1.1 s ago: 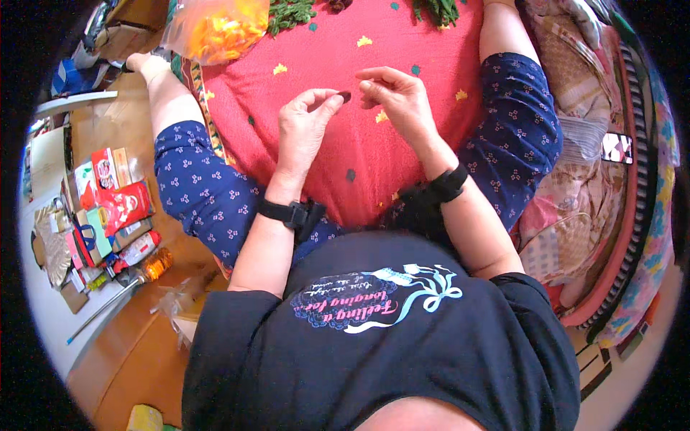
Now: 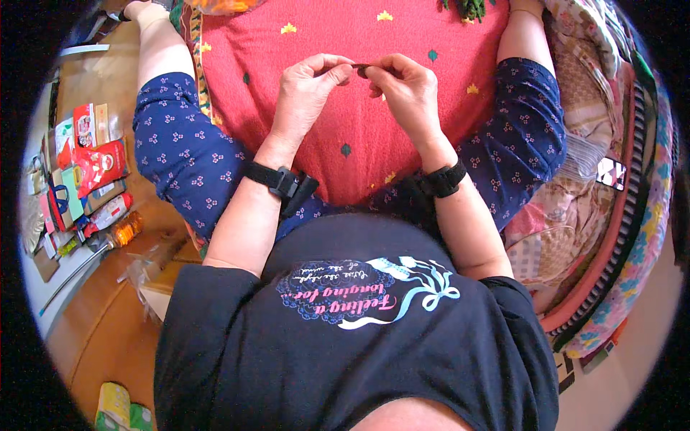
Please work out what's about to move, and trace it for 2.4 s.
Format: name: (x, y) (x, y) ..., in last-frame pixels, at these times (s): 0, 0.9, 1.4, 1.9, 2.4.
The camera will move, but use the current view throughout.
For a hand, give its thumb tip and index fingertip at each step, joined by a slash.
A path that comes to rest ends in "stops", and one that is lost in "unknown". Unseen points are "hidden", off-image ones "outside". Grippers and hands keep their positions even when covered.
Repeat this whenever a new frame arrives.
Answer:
small brown pipe cleaner piece: (360, 69) (361, 65) (362, 63) (344, 74) (323, 43)
left hand: (348, 67)/(351, 64) (356, 69)/(355, 63) (356, 65)/(355, 62) (339, 74)/(338, 70) (301, 44)/(317, 37)
right hand: (370, 72)/(370, 70) (370, 66)/(374, 64) (371, 66)/(370, 63) (350, 86)/(351, 82) (344, 52)/(341, 50)

